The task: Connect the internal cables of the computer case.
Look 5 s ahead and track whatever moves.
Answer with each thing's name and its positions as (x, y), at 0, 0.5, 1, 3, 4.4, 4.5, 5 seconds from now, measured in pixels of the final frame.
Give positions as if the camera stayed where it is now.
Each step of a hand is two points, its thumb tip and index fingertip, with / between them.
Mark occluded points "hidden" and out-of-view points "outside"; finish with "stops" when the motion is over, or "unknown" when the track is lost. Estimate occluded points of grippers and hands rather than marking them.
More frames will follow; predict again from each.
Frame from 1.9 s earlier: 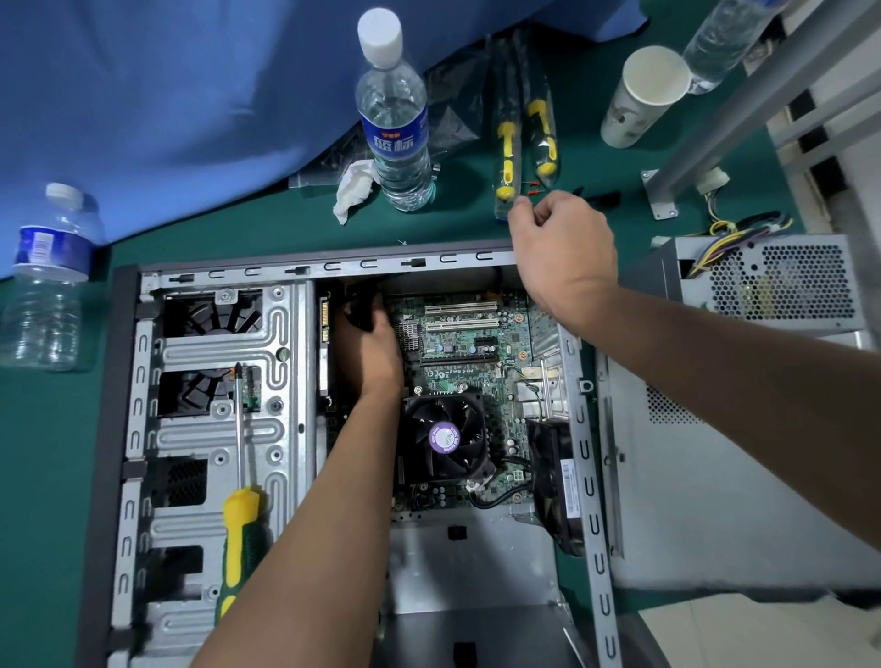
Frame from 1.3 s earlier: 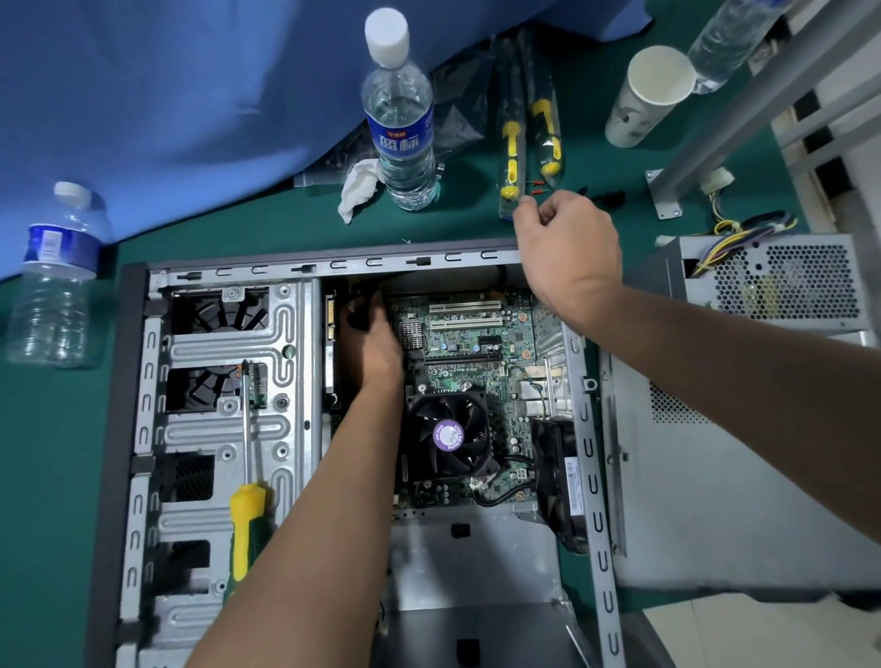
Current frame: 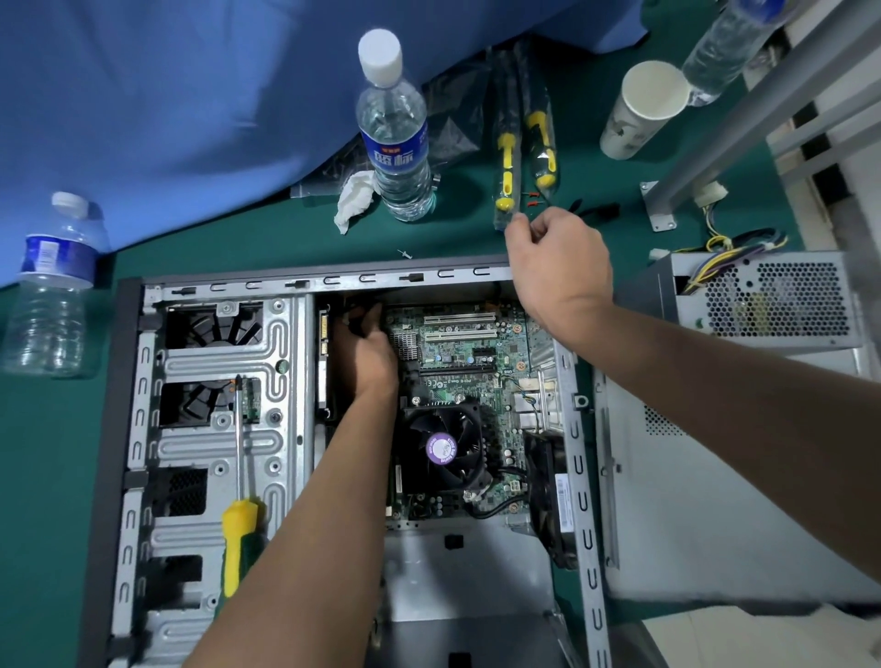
left hand: (369, 303)/(366, 311) (343, 308)/(340, 316) (370, 306)/(354, 313) (377, 323)/(360, 323) (272, 275)/(264, 260) stops
right hand: (524, 211)/(527, 250) (522, 209)/(524, 250) (523, 209)/(527, 248) (521, 208)/(524, 246) (530, 208)/(534, 243) (533, 208)/(534, 238) (355, 409)/(359, 386)

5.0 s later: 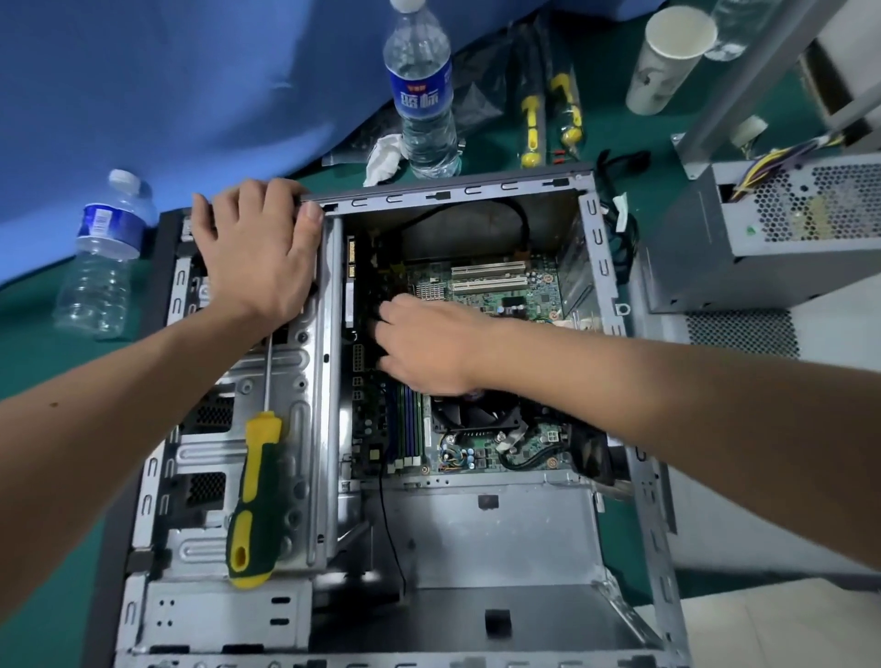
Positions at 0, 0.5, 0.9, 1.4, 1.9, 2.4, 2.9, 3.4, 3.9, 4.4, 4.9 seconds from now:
yellow and green screwdriver: (262, 455) (262, 455) (262, 455) (262, 455) (262, 455) (262, 455) (262, 455) (262, 455) (262, 455) (268, 464) (275, 466)
left hand: (301, 203)/(290, 198) (302, 205)/(292, 198) (302, 204)/(292, 197) (301, 205)/(291, 198) (300, 204)/(289, 199) (301, 204)/(288, 200) (303, 205)/(290, 199) (303, 202)/(293, 202) (290, 191)/(302, 178) (288, 362)/(275, 306) (293, 394)/(316, 367)
right hand: (383, 348)/(387, 332) (382, 333)/(381, 307) (386, 338)/(390, 328) (389, 327)/(377, 316) (366, 429)/(341, 411) (353, 416)/(320, 394) (415, 419)/(413, 432) (399, 421)/(397, 433) (371, 437)/(398, 414) (400, 411)/(402, 415) (404, 415)/(404, 424)

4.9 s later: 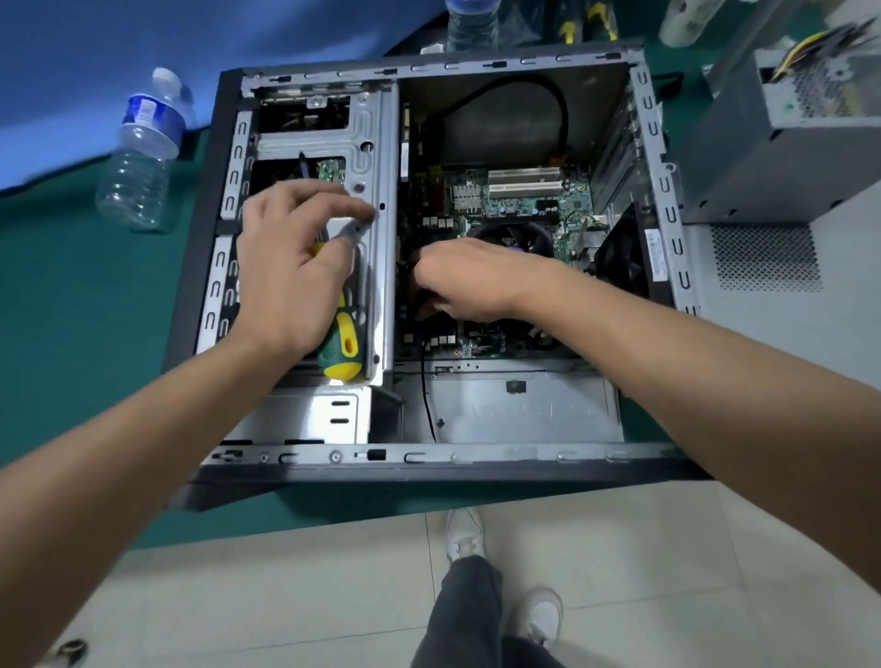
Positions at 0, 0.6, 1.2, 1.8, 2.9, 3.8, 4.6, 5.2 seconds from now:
yellow and green screwdriver: (332, 296) (349, 299) stops
right hand: (442, 293)/(442, 299) (434, 331)/(433, 324) (420, 331)/(415, 329) (407, 329)/(401, 336) (415, 322)/(409, 331) (407, 327)/(401, 329) (419, 322)/(416, 323) (414, 326)/(413, 330)

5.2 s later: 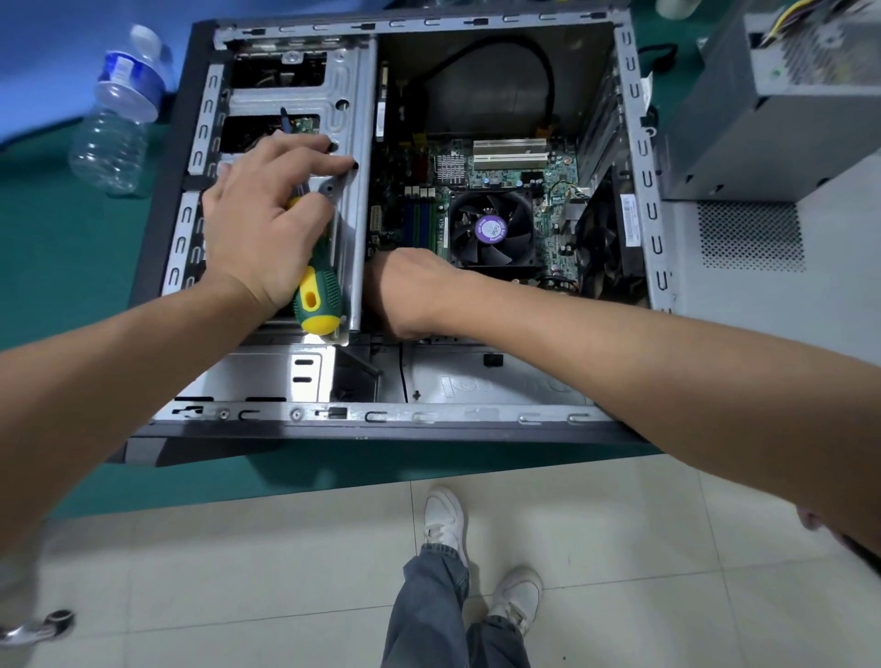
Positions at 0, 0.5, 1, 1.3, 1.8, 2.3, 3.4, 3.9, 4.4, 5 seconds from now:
yellow and green screwdriver: (318, 258) (323, 256) (323, 251) (324, 251) (319, 254) (319, 254) (319, 254) (323, 271) (288, 295) (224, 194)
left hand: (317, 196)/(350, 159) (319, 191)/(350, 162) (321, 190)/(352, 162) (321, 191)/(352, 163) (320, 196)/(349, 169) (320, 196)/(348, 172) (326, 189)/(354, 173) (332, 206)/(294, 179) (282, 174)/(265, 161) (381, 23)/outside
right hand: (391, 296)/(387, 298) (391, 295)/(379, 302) (394, 299)/(390, 302) (388, 308)/(381, 310) (418, 320)/(414, 321) (411, 317)/(401, 313) (549, 179)/(537, 109) (580, 260)/(562, 144) (597, 278)/(560, 162) (550, 241)/(555, 157)

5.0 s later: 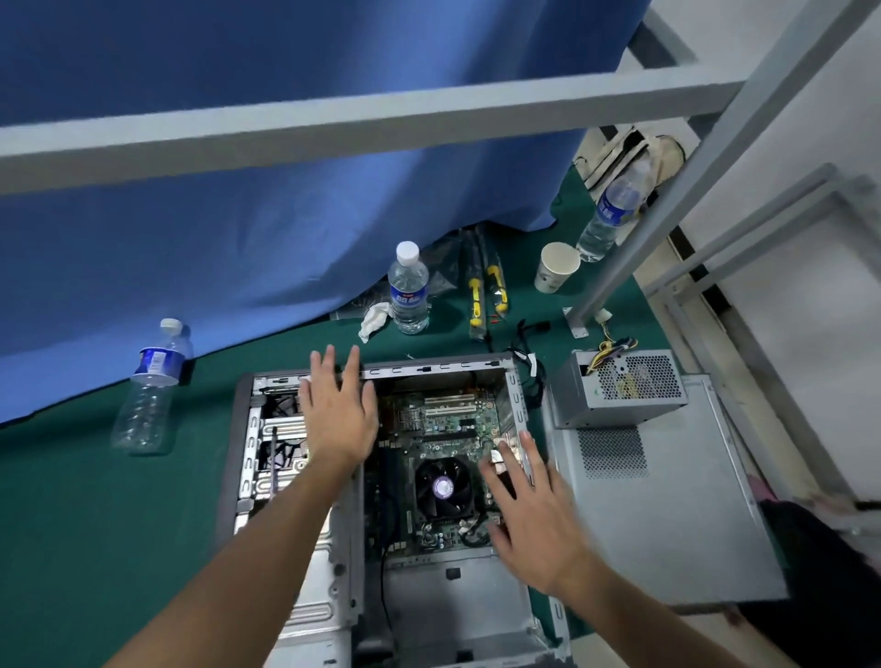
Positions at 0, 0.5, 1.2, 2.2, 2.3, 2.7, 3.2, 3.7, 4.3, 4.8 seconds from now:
black SATA cable: (530, 358) (526, 350) (520, 335) (495, 396) (485, 411) (493, 442) (507, 436) (504, 490) (469, 518) (449, 535)
black SATA cable: (534, 388) (534, 373) (512, 349) (462, 435) (443, 443) (416, 483) (413, 465) (302, 402) (277, 460) (284, 479)
left hand: (366, 378)/(347, 345) (366, 388)/(352, 358) (369, 387)/(353, 359) (429, 378)/(454, 366) (443, 398)/(456, 380) (415, 411)/(435, 408) (415, 422)/(432, 401) (291, 381)/(309, 374) (282, 441)/(276, 452) (306, 463)/(285, 448)
right hand: (482, 516)/(480, 456) (510, 345)/(525, 328) (521, 349)/(531, 324) (467, 351)/(466, 350) (453, 374)/(454, 371) (453, 422)/(471, 392) (516, 395)/(491, 409) (562, 389)/(529, 387) (509, 428)/(483, 424) (482, 435)/(458, 434)

